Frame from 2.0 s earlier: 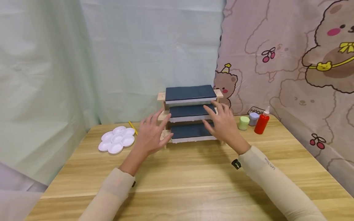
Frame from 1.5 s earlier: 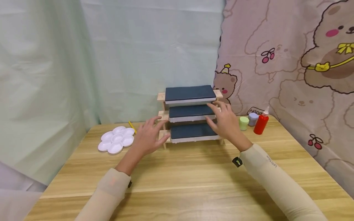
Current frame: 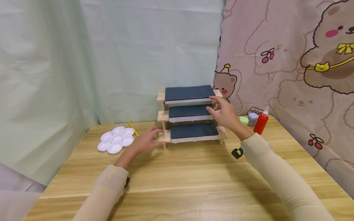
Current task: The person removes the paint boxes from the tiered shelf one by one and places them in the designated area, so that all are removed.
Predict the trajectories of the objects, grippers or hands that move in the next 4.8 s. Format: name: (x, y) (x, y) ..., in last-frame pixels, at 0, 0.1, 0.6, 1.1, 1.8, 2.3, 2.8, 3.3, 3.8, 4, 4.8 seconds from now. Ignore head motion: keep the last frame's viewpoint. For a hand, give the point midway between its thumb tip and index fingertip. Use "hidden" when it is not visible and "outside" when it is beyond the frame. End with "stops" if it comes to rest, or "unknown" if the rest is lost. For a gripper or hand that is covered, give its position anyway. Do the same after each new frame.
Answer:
paint box with dark blue lid: (190, 94) (190, 94) (190, 94) (190, 94) (190, 94) (190, 94) (192, 95) (192, 94) (192, 95) (193, 95) (197, 96)

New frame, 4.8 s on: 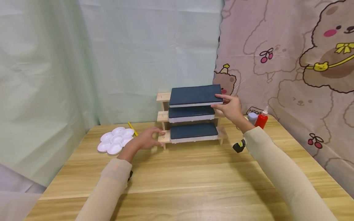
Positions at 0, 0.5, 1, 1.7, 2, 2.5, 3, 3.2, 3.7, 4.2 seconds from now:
paint box with dark blue lid: (196, 96) (198, 96) (199, 97) (202, 102) (206, 104) (212, 108) (214, 113) (215, 116) (218, 123) (224, 129)
right hand: (207, 99) (210, 100) (214, 101) (218, 106) (223, 109) (229, 113) (232, 119) (234, 121) (237, 127) (244, 133)

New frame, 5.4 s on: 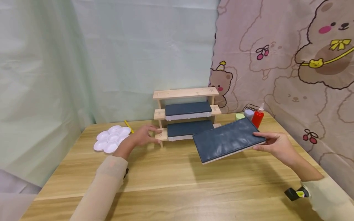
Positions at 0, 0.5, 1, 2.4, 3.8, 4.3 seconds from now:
paint box with dark blue lid: (228, 140) (229, 142) (230, 145) (235, 147) (239, 147) (239, 148)
right hand: (247, 142) (247, 144) (248, 145) (252, 147) (257, 149) (257, 151)

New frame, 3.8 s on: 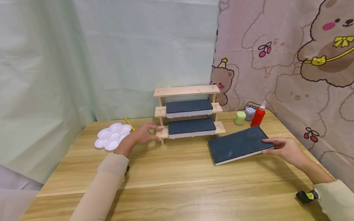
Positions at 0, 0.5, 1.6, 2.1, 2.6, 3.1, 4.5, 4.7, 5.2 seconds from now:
right hand: (258, 147) (258, 149) (258, 153) (258, 154) (259, 154) (259, 155) (257, 144) (253, 142) (246, 134)

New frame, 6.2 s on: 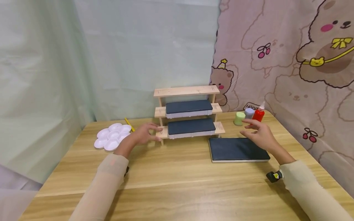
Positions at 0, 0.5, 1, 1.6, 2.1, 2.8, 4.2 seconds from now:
right hand: (236, 126) (230, 124) (224, 121) (219, 118) (213, 115) (207, 112) (198, 110)

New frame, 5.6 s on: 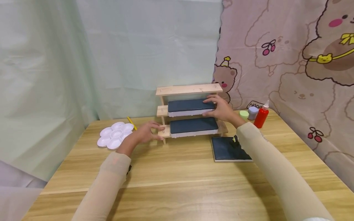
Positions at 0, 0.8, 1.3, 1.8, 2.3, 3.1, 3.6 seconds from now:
paint box with dark blue lid: (191, 107) (193, 107) (193, 107) (193, 106) (192, 108) (191, 114) (193, 121)
right hand: (198, 109) (198, 108) (200, 109) (201, 108) (201, 110) (200, 116) (202, 120)

